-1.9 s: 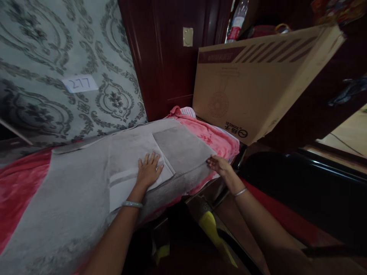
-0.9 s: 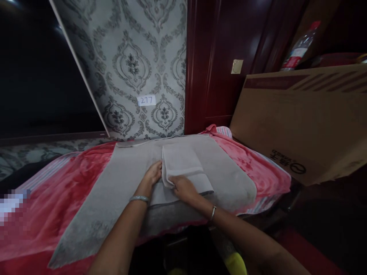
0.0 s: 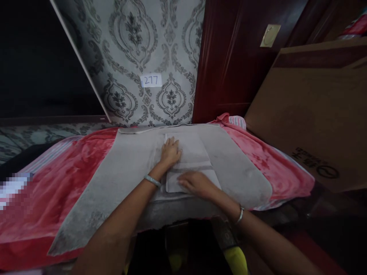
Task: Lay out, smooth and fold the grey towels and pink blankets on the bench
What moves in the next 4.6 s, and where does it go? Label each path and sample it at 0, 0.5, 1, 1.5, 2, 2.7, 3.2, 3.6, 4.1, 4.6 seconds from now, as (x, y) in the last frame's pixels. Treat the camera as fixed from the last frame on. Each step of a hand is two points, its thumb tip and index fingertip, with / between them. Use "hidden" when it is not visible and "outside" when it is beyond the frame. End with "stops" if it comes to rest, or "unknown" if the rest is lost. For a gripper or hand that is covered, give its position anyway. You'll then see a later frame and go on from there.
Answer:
small grey towel with white band: (189, 162) (188, 163) (185, 166) (175, 191) (173, 189) (164, 188) (161, 187) stops
left hand: (179, 151)/(178, 142) (181, 165)/(181, 153) (179, 208)/(184, 206) (153, 203)/(149, 192) (145, 196)/(140, 185) (145, 169)/(144, 157) (151, 172)/(148, 162) (150, 172)/(145, 162) (149, 165)/(146, 155) (155, 164)/(152, 155)
right hand: (179, 182)/(173, 176) (194, 168)/(196, 156) (205, 171)/(203, 169) (201, 201)/(199, 203) unknown

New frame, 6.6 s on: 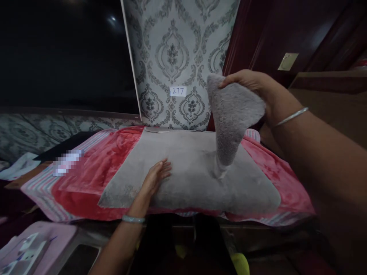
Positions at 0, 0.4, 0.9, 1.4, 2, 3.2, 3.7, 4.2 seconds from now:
small grey towel with white band: (231, 118) (185, 180) (187, 176) (192, 176) (192, 176) (192, 174) (193, 179) (212, 211)
left hand: (163, 161)/(167, 160) (154, 167)/(161, 166) (160, 172)/(155, 162) (185, 165)/(180, 157) (167, 168)/(162, 161) (164, 189)/(148, 177) (159, 195)/(161, 193) (160, 196)/(173, 197)
right hand: (222, 83)/(218, 99) (172, 144)/(170, 142) (197, 163)/(196, 155) (184, 157)/(182, 151) (185, 158)/(183, 152) (200, 194)/(199, 196) (200, 193)/(201, 187) (246, 222)/(240, 218)

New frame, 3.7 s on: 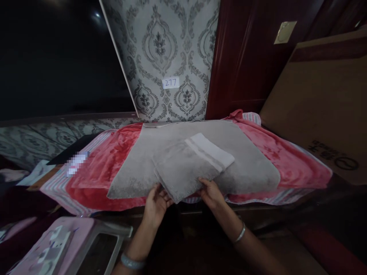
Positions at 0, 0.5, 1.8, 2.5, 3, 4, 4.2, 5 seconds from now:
small grey towel with white band: (190, 167) (211, 194) (258, 185) outside hidden hidden hidden hidden
left hand: (160, 184)/(163, 183) (161, 186)/(174, 185) (228, 150)/(233, 150) outside outside outside outside outside
right hand: (198, 179)/(200, 173) (244, 201)/(239, 198) (360, 202)/(351, 188) unknown

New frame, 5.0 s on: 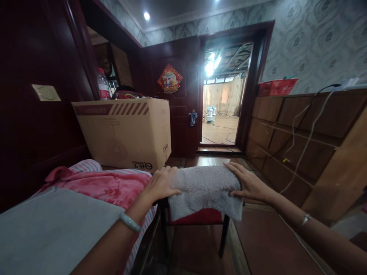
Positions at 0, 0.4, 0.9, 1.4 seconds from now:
small grey towel with white band: (205, 189) (205, 188) (206, 205) (206, 205)
left hand: (180, 191)/(178, 174) (176, 189)/(176, 173) (116, 224)/(120, 197) unknown
right hand: (226, 193)/(222, 164) (227, 188)/(223, 165) (219, 198)/(209, 175) outside

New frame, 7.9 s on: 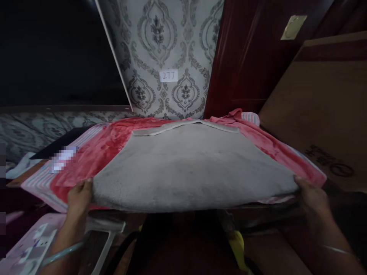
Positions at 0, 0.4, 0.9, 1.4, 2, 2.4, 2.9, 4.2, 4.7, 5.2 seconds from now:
large grey towel: (188, 167) (195, 177) (199, 167) (195, 167) (185, 166) (187, 157) (187, 161) stops
left hand: (92, 181)/(94, 184) (99, 186)/(100, 189) (127, 152)/(125, 153) unknown
right hand: (292, 177)/(293, 180) (282, 185)/(282, 185) (229, 163)/(230, 157) (230, 164)/(231, 158) (214, 140)/(214, 136) (212, 126)/(215, 122) (215, 125)/(220, 122) (225, 128)/(228, 127) (203, 155)/(201, 147) (248, 156)/(252, 154)

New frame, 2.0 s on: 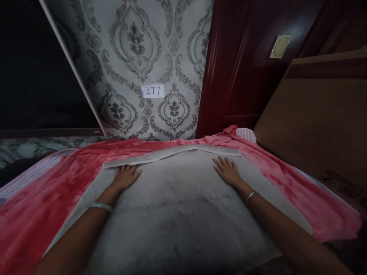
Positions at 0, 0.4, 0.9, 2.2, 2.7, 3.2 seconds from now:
large grey towel: (181, 206) (181, 192) (183, 198) stops
left hand: (139, 172)/(139, 164) (145, 152)/(140, 146) (138, 152)/(134, 147) unknown
right hand: (214, 167)/(213, 160) (208, 147)/(211, 142) (211, 146)/(216, 142) (223, 150)/(226, 148) (204, 192)/(199, 179) (263, 192)/(264, 184)

